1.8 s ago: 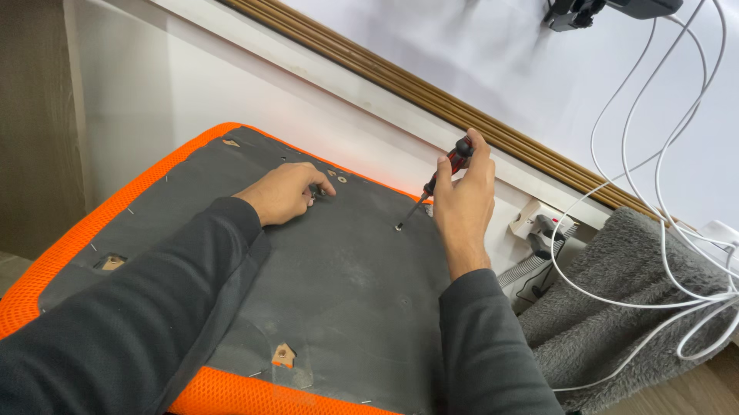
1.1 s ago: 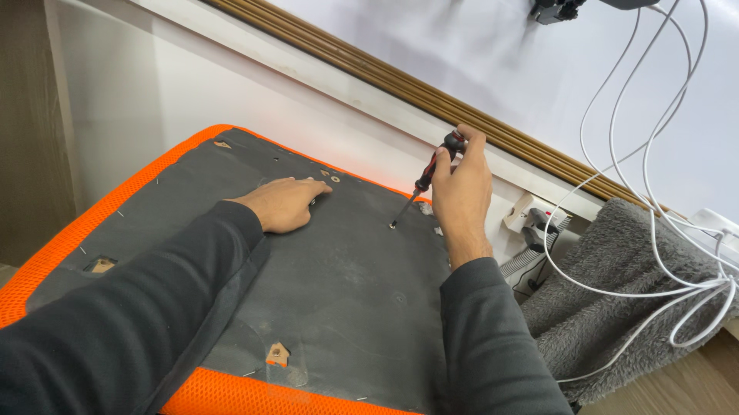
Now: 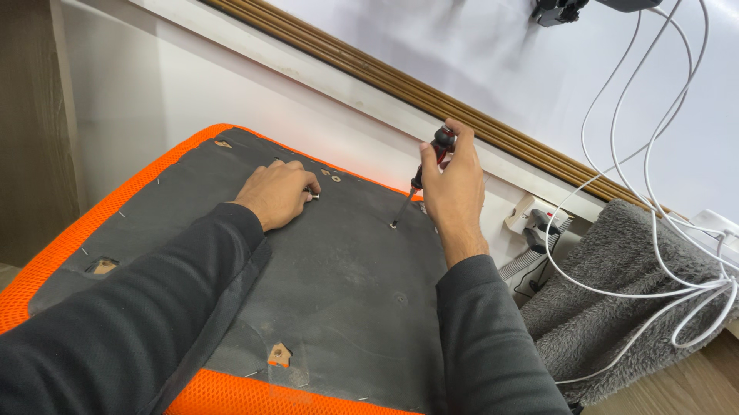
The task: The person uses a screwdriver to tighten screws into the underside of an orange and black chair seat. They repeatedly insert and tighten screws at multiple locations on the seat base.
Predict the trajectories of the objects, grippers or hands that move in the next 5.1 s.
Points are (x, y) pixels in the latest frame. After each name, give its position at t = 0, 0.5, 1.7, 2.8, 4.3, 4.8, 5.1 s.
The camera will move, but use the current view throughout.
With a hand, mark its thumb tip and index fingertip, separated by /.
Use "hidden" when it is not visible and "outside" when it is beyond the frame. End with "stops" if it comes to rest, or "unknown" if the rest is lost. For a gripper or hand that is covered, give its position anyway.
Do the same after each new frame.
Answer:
right hand: (426, 147)/(449, 127) (433, 149)/(458, 123) (430, 155)/(455, 133) (440, 151)/(465, 124) (425, 154)/(449, 132) (425, 159)/(450, 125) (431, 157)/(454, 126)

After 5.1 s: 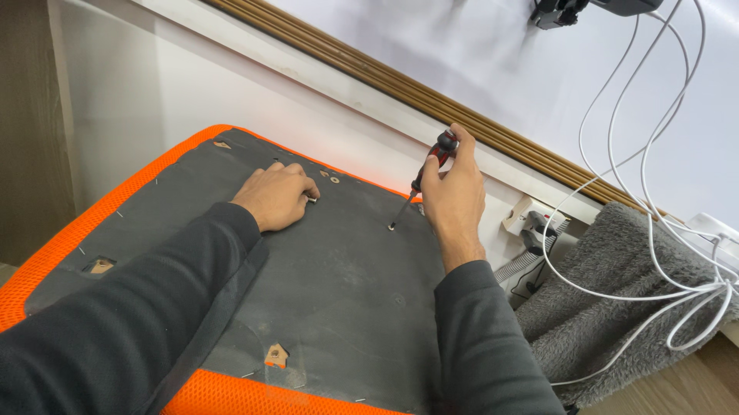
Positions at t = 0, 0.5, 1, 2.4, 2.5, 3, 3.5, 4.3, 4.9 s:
red and black screwdriver: (420, 179) (424, 180) (424, 179) (427, 183) (429, 184) (377, 210) (358, 234) stops
small silver screw: hidden hidden hidden hidden hidden hidden hidden (349, 211) (301, 158)
left hand: (305, 197)/(314, 198) (305, 197)/(315, 198) (305, 197)/(315, 197) (310, 202)/(314, 202) (311, 202)/(314, 200) (318, 203)/(317, 204) (339, 224)/(342, 222) (349, 212)/(351, 210) (291, 158)/(301, 140)
right hand: (433, 160)/(456, 129) (433, 166)/(466, 131) (437, 156)/(462, 126) (435, 171)/(474, 139) (437, 168)/(478, 135) (381, 177)/(411, 162) (355, 203)/(383, 190) (359, 206)/(387, 194) (359, 205)/(388, 193)

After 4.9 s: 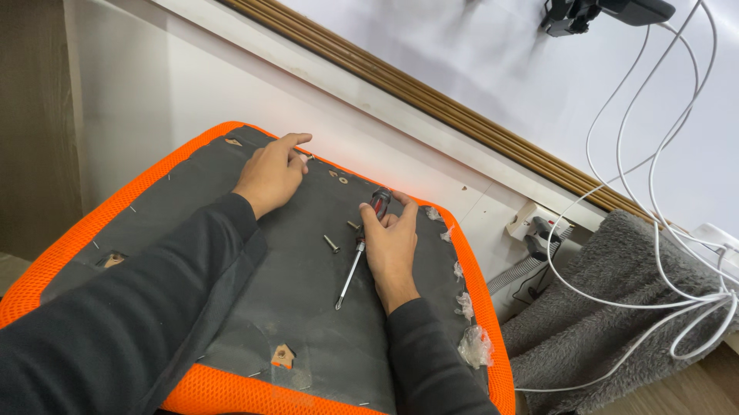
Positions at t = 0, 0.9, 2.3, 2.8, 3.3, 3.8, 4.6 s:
red and black screwdriver: (364, 237) (365, 238) (372, 228) (375, 222) (357, 159) (344, 131) (339, 120)
small silver screw: (307, 158) (276, 142) hidden (288, 158) (290, 162) (292, 164) (296, 166)
left hand: (297, 158)/(307, 140) (270, 153)/(286, 139) (293, 167)/(288, 162) (288, 169)/(291, 158) (300, 169)/(292, 162) stops
right hand: (364, 207)/(392, 196) (364, 208)/(394, 197) (377, 196)/(411, 186) (377, 188)/(403, 182) (361, 128)/(390, 127) (357, 101)/(371, 98) (355, 88)/(368, 86)

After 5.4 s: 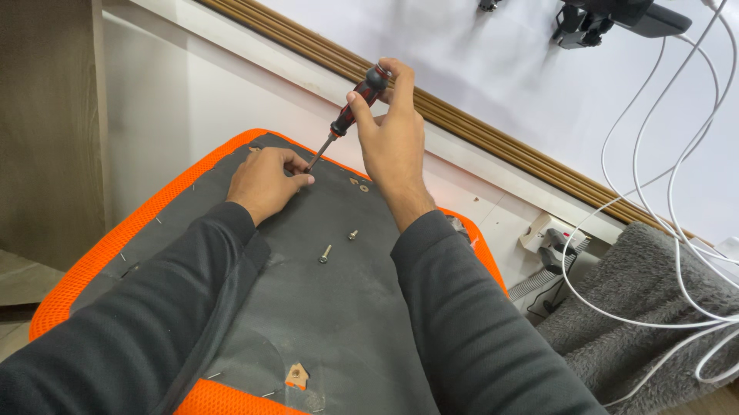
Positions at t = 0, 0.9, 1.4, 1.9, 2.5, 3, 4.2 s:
left hand: (310, 181)/(302, 173) (304, 178)/(308, 171) (305, 180)/(309, 168) (303, 179)/(310, 168) (297, 171)/(303, 167) (305, 180)/(310, 168) (302, 185)/(302, 167)
right hand: (354, 98)/(385, 63) (356, 102)/(383, 63) (353, 99)/(383, 62) (354, 100)/(378, 55) (351, 99)/(379, 61) (357, 95)/(379, 56) (339, 100)/(373, 59)

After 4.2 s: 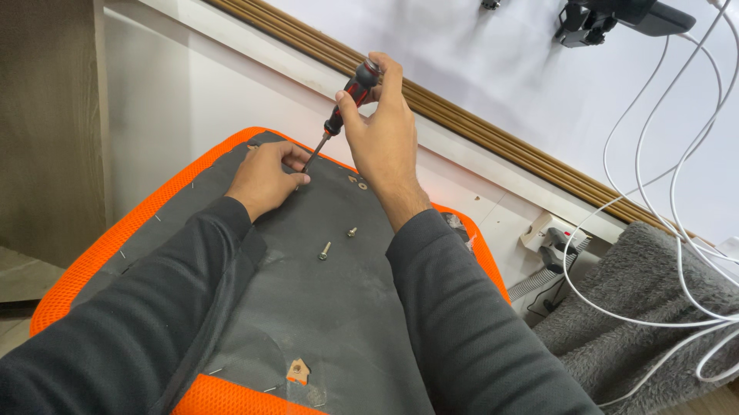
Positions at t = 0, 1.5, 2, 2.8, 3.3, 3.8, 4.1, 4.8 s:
red and black screwdriver: (335, 122) (359, 196) (391, 199) (393, 199) (391, 197) (391, 196) (394, 187) (384, 155)
right hand: (341, 96)/(376, 54) (379, 198)/(393, 206) (401, 204)/(421, 212) (408, 196)/(420, 205) (405, 196)/(422, 202) (405, 198)/(429, 199) (407, 186)/(437, 187) (402, 147)/(423, 117)

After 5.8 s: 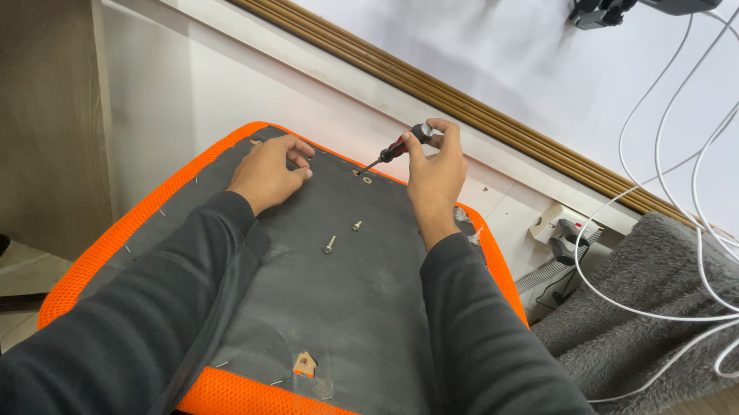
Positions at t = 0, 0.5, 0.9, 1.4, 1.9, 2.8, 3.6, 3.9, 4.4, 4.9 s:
red and black screwdriver: (391, 152) (388, 177) (373, 194) (374, 198) (370, 198) (354, 199) stops
right hand: (406, 135)/(430, 127) (420, 165)/(438, 174) (403, 197)/(418, 203) (403, 198)/(416, 207) (397, 199)/(410, 210) (371, 212)/(390, 212) (372, 214)/(388, 216) stops

